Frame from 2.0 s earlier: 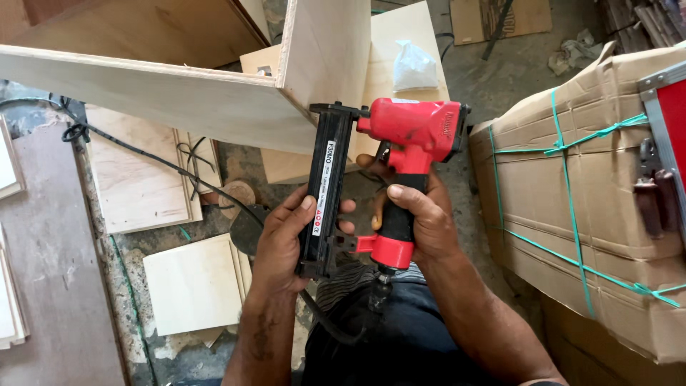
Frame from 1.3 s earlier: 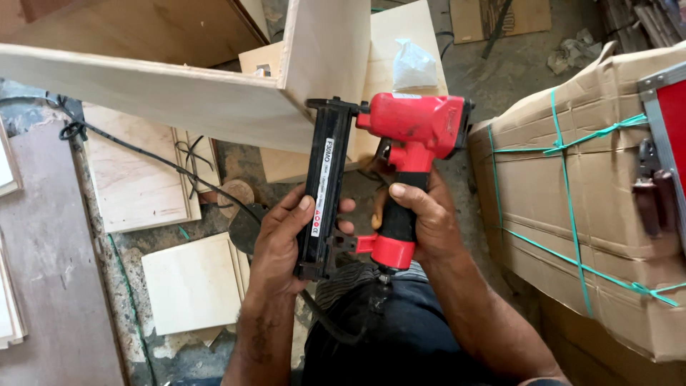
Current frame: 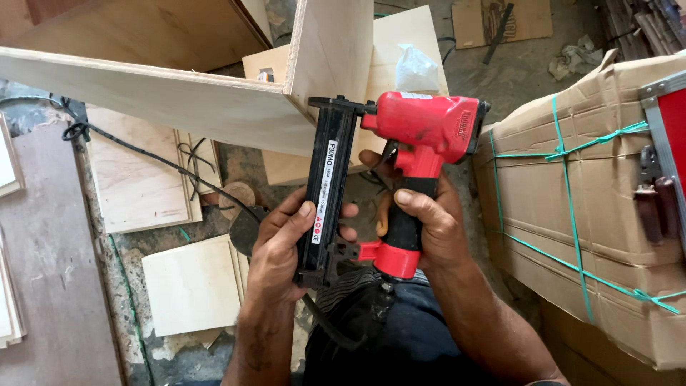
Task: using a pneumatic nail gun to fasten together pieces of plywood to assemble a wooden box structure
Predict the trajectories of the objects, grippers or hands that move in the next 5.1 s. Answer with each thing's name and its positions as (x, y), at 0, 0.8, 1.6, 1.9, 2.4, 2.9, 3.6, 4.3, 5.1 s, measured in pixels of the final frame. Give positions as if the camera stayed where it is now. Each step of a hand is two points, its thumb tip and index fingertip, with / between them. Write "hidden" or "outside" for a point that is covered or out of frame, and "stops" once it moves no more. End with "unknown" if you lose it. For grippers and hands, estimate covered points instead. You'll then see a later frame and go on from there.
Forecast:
red and black pneumatic nail gun: (397, 169) (408, 168) (393, 179) (391, 178) (390, 177) (399, 181) (390, 177) (391, 195) (371, 219)
left hand: (311, 206)/(330, 187) (320, 207)/(337, 186) (332, 207)/(341, 196) (330, 206)/(341, 196) (330, 205)/(340, 196) (342, 203)/(349, 195) (333, 202)/(342, 195) (351, 209)/(354, 204) (363, 234)/(349, 235)
right hand: (397, 195)/(393, 157) (407, 195)/(400, 159) (389, 189)/(388, 164) (386, 188)/(384, 164) (387, 192)/(389, 167) (396, 191)/(397, 170) (387, 190)/(383, 172) (391, 212)/(391, 201) (407, 237)/(409, 235)

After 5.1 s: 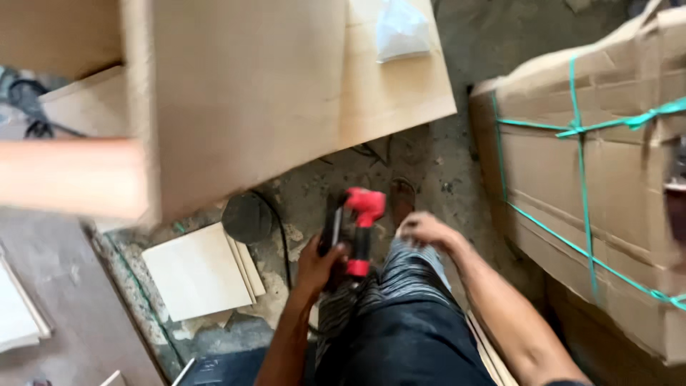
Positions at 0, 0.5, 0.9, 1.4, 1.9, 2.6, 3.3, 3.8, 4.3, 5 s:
red and black pneumatic nail gun: (354, 227) (285, 280) (155, 332) (163, 249) (151, 257) (139, 252) (147, 250) (164, 241) (163, 245) (174, 253)
red-handled pliers: (677, 198) outside (675, 198) (318, 238) (242, 259) (244, 246) (258, 244) (308, 216) (274, 232) (292, 243)
L-shaped plywood panel assembly: (193, 129) (193, 129) (193, 129) (193, 129) (253, 148) (270, 155) (264, 162) (261, 151) (261, 157) (238, 154)
left hand: (346, 248)/(332, 245) (288, 311)/(273, 300) outside (114, 237)/(71, 238) (108, 215)/(83, 229) (75, 207)/(78, 231) (71, 211)/(75, 228) (70, 212)/(89, 221) (78, 219)/(85, 223) (121, 230)/(99, 215)
right hand: (396, 235)/(399, 230) (639, 184)/outside (637, 201)/(646, 195) (338, 255)/(338, 239) (288, 266)/(293, 258) (296, 257)/(294, 242) (284, 249)/(296, 230) (324, 233)/(319, 227) (290, 244)/(308, 264) (321, 230)/(312, 267)

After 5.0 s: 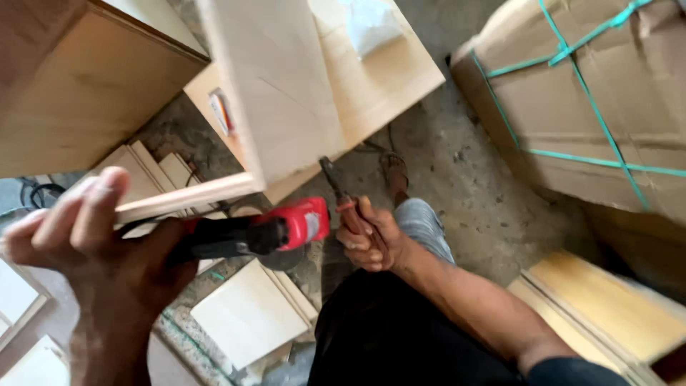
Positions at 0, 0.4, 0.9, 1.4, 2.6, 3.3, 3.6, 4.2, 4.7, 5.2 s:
red and black pneumatic nail gun: (252, 234) (246, 228) (244, 230) (248, 229) (236, 228) (232, 227) (239, 222) (255, 220) (258, 216) (262, 224)
red-handled pliers: (347, 206) (348, 190) (339, 201) (340, 219) (349, 202) (347, 202) (349, 207) (366, 177) (353, 183) (354, 197)
left hand: (206, 219)/(181, 216) (201, 222)/(177, 220) (181, 222)/(172, 229) (178, 219)/(175, 227) (156, 217)/(171, 223) (139, 220)/(165, 227) (158, 211)/(174, 222) (202, 223)/(189, 209) (205, 216)/(187, 207) (219, 233)/(184, 216)
right hand: (364, 200)/(365, 236) (357, 233)/(353, 223) (338, 240)/(351, 245) (361, 232)/(357, 260) (348, 253)/(351, 252) (364, 261)/(360, 263) (380, 259)/(365, 248) (377, 209)/(373, 202) (365, 208)/(367, 207) (370, 219)/(363, 219)

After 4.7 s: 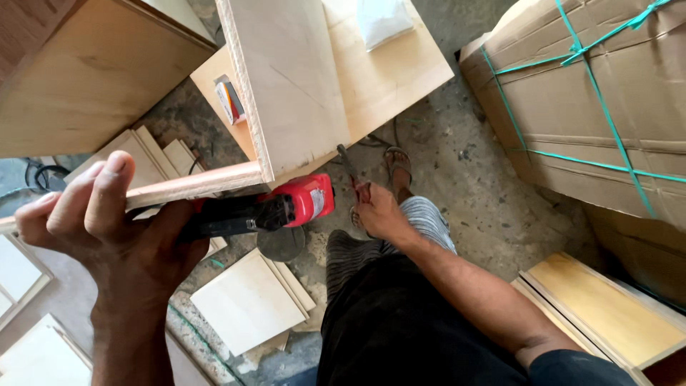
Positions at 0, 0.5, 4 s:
red-handled pliers: (356, 182) (356, 196) outside
L-shaped plywood panel assembly: (281, 142) (277, 144) (217, 133)
left hand: (207, 210)/(189, 199) (220, 227)/(186, 208) (203, 239)/(169, 237)
right hand: (366, 208)/(369, 207) (371, 219)/(364, 218) (680, 111)/outside

